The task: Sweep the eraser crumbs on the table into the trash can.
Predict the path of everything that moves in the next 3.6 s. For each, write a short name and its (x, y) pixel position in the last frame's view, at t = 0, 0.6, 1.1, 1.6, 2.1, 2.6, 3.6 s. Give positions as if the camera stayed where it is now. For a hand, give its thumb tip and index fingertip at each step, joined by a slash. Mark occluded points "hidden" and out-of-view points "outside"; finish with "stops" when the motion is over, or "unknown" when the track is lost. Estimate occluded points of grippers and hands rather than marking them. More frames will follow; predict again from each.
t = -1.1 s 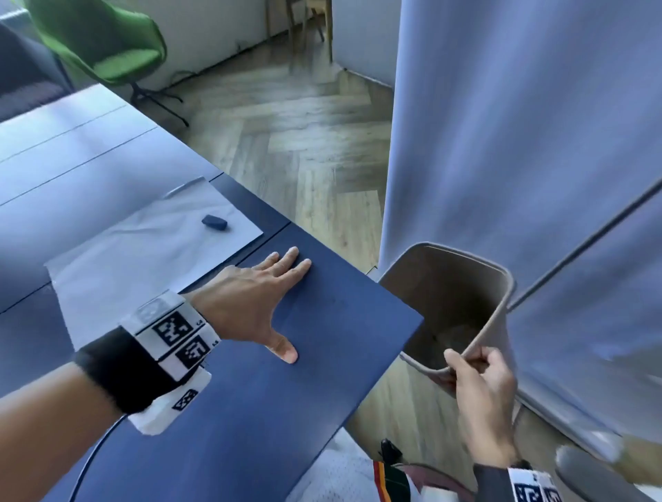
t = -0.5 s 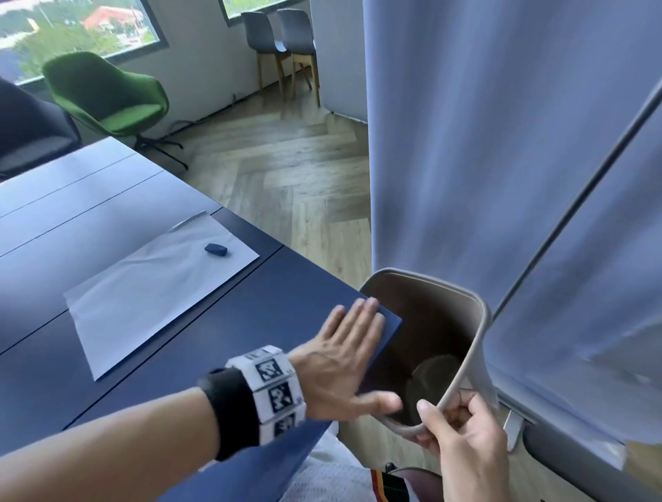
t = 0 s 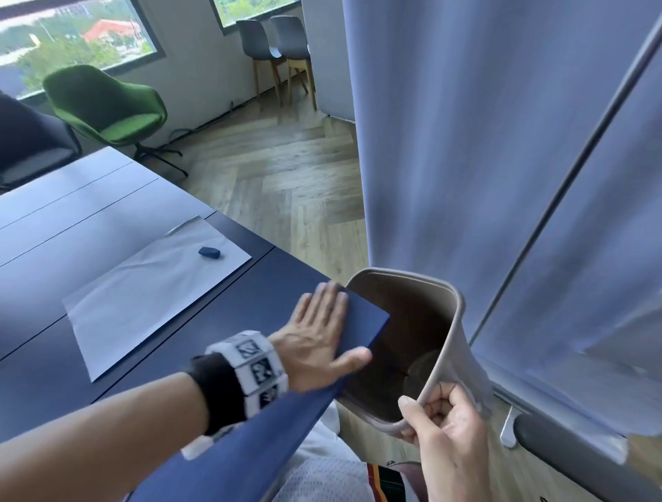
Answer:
beige trash can: (412, 350) (402, 356) (404, 358) (399, 358) (395, 357) (403, 349) (429, 385)
left hand: (370, 353)/(341, 294) (219, 422)/(182, 374) (406, 300)/(390, 290) (341, 405)/(293, 350) (309, 307)/(279, 283) (331, 334)/(318, 283) (324, 347)/(306, 285)
right hand: (401, 401)/(418, 407) (397, 404)/(411, 409) (392, 407)/(410, 412) (393, 409)/(408, 413) (394, 413)/(410, 416) (414, 381)/(421, 379) (442, 443)/(453, 440)

